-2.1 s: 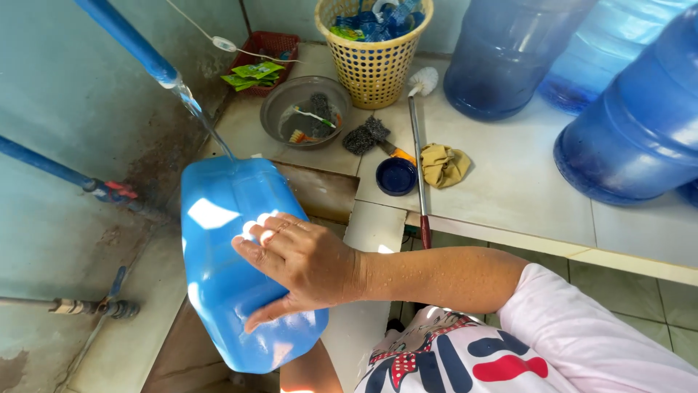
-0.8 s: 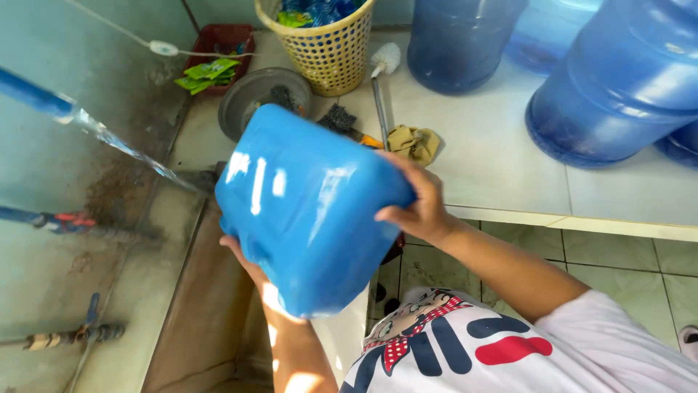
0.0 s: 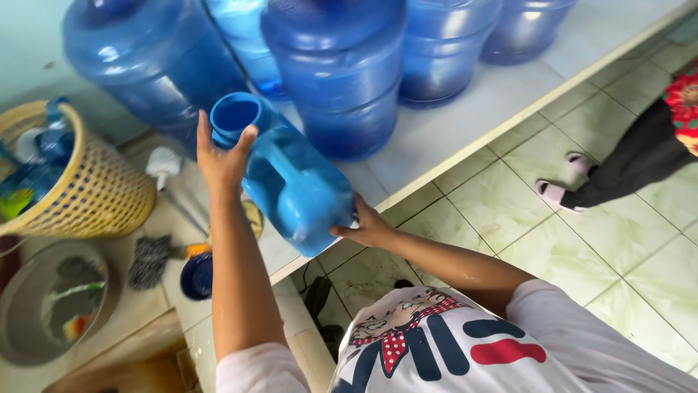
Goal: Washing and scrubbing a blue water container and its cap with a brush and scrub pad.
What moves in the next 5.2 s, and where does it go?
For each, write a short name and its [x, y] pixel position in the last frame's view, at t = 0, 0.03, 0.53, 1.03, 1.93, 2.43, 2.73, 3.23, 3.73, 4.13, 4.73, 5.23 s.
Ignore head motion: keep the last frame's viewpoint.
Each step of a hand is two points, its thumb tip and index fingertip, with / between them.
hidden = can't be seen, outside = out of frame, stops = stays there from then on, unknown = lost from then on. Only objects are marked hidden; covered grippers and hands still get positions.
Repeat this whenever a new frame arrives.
light blue plastic water container: [284, 177] [282, 173] [265, 156] [313, 167] stops
dark blue round cap: [199, 277] [199, 277] [199, 277] [208, 248] outside outside [151, 388] outside outside outside outside outside
orange scrub brush: [76, 326] [76, 326] [76, 326] [76, 326] [104, 305] [79, 389] [124, 392] outside [93, 272] [104, 281] outside outside
left hand: [253, 133]/[200, 116] [254, 137]/[206, 119] [266, 187]/[256, 173] [250, 254]/[230, 241] outside outside outside/[137, 391] outside outside outside outside outside
right hand: [331, 235]/[340, 186] [329, 232]/[339, 184] [315, 225]/[335, 200] [265, 263]/[258, 244] [116, 284]/[112, 283] [88, 374]/[95, 372] [125, 391]/[141, 371] outside/[155, 372] [111, 264]/[109, 266] [110, 275]/[112, 267] outside/[144, 392] outside/[147, 389]

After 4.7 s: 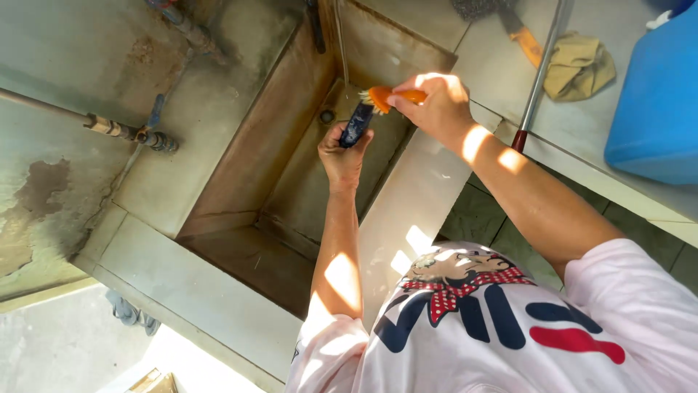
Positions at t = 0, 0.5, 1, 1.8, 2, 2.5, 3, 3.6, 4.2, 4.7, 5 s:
dark blue round cap: [356, 126] [363, 128] [348, 123] [370, 121] [361, 126] [340, 134] [336, 115] [348, 108] [341, 115] [332, 128] [322, 124]
orange scrub brush: [390, 98] [401, 105] [369, 141] [375, 128] [396, 102] [387, 132] [364, 144] [377, 132] [392, 110] [367, 154] [352, 155]
left hand: [368, 129]/[358, 130] [365, 132]/[353, 127] [312, 126]/[343, 106] [336, 113]/[351, 102] [366, 125]/[358, 122] [318, 128]/[321, 118] [313, 115]/[334, 103] [327, 108]/[339, 100] [323, 124]/[314, 97] [296, 117]/[305, 106] [286, 120]/[301, 105]
right hand: [386, 114]/[390, 105] [395, 115]/[400, 107] [377, 135]/[379, 126] [388, 127]/[390, 112] [402, 106]/[410, 96] [393, 126]/[397, 117] [376, 144]/[377, 132] [387, 129]/[388, 118] [399, 110]/[401, 103] [375, 155]/[377, 145] [360, 157]/[362, 142]

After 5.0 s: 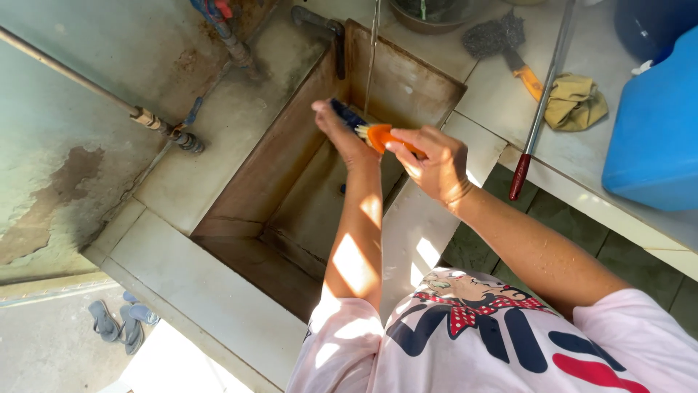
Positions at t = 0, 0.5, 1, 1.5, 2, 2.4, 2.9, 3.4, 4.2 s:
dark blue round cap: [349, 118] [384, 151] [366, 146] [354, 144] [348, 144] [364, 139] [376, 118] [349, 127] [356, 139]
orange scrub brush: [386, 138] [363, 121] [367, 135] [370, 130] [359, 155] [377, 121] outside [370, 81] [373, 139]
left hand: [318, 108]/[331, 99] [332, 123]/[359, 115] [329, 113]/[359, 107] [312, 108]/[360, 74] [321, 110]/[360, 82] [348, 92]/[389, 93] [340, 105]/[354, 118] [318, 121]/[328, 125] [330, 121]/[342, 124]
right hand: [390, 144]/[394, 130] [378, 137]/[380, 121] [380, 137]/[383, 125] [376, 145]/[377, 134] [372, 156]/[368, 146] [384, 134]/[386, 121] outside [393, 86]/[383, 76] [383, 144]/[378, 138]

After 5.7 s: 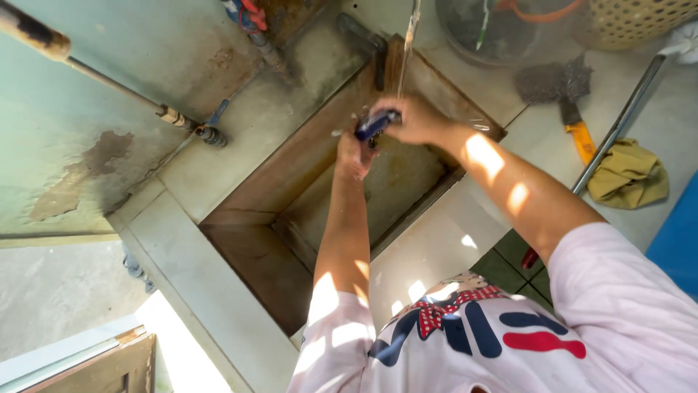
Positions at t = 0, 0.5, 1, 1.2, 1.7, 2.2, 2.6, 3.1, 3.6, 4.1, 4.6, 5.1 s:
dark blue round cap: [376, 124] [383, 123] [391, 119] [397, 96] [392, 105] [366, 106] [394, 103] [393, 82] [381, 109] [380, 121] [389, 113] [372, 117]
left hand: [357, 118]/[367, 112] [356, 126]/[381, 112] [364, 91]/[379, 91] [378, 84]/[386, 77] [363, 102]/[384, 94] [341, 97]/[375, 91] [359, 102]/[390, 95] [355, 73]/[380, 72] [379, 109]/[374, 106] [364, 120]/[395, 111] [358, 103]/[368, 101] [344, 115]/[365, 109]
right hand: [386, 126]/[375, 113] [356, 98]/[374, 91] [388, 118]/[392, 123] [400, 105]/[398, 103] [391, 137]/[387, 113] [363, 106]/[369, 97] [385, 139]/[379, 121] [388, 120]/[374, 98] [389, 74]/[399, 86] [386, 106]/[393, 108] [402, 124]/[408, 128] [380, 138]/[381, 127]

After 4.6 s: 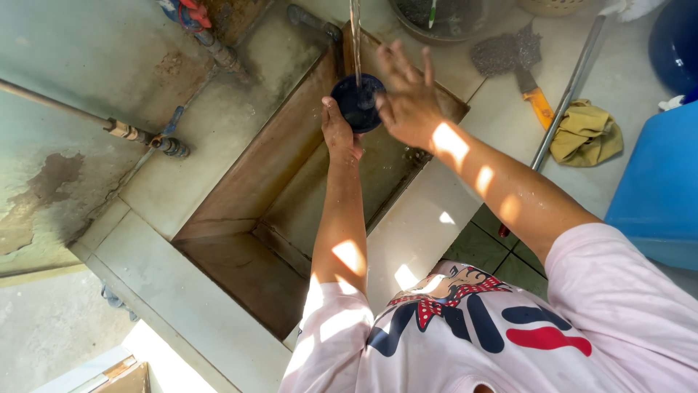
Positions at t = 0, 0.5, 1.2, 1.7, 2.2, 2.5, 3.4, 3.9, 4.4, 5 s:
dark blue round cap: [358, 103] [341, 108] [347, 123] [343, 85] [340, 116] [359, 104] [337, 112] [369, 96] [351, 120] [358, 102]
left hand: [325, 95]/[335, 93] [312, 110]/[333, 101] [358, 68]/[363, 66] [331, 104]/[353, 90] [330, 116]/[331, 110] [345, 108]/[339, 99] [343, 112]/[355, 103] [355, 92]/[350, 79] [335, 126]/[328, 114] [357, 83]/[351, 65]
right hand: [372, 110]/[378, 114] [352, 127]/[352, 116] [353, 76]/[344, 79] [354, 46]/[350, 64] [360, 141]/[351, 131] [372, 108]/[380, 85] [335, 122]/[334, 98] [372, 116]/[370, 107] [367, 122]/[367, 116] [365, 142]/[368, 104]

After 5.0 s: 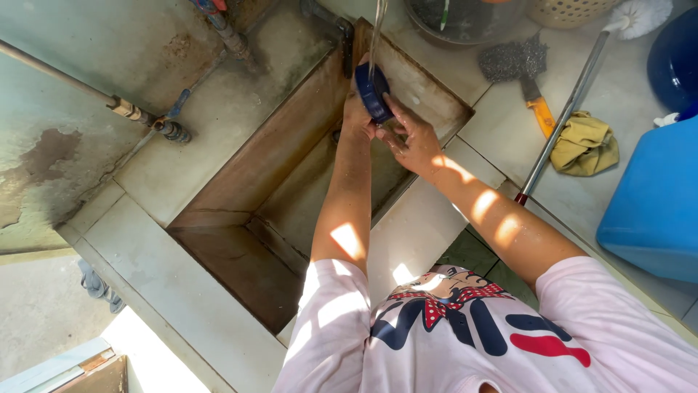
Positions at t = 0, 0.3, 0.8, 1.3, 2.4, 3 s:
light blue plastic water container: [652, 202] [652, 202] [652, 202] [652, 202] [652, 202] outside
dark blue round cap: [373, 93] [375, 95] [363, 91] [362, 91] [530, 103] outside
left hand: [373, 75]/[368, 57] [377, 81]/[367, 58] [340, 84]/[361, 67] [384, 106]/[377, 87] [495, 145]/[479, 104] outside
right hand: [378, 133]/[384, 95] [381, 126]/[383, 98] [354, 78]/[363, 64] [384, 68]/[359, 80] [501, 134]/[529, 81] outside

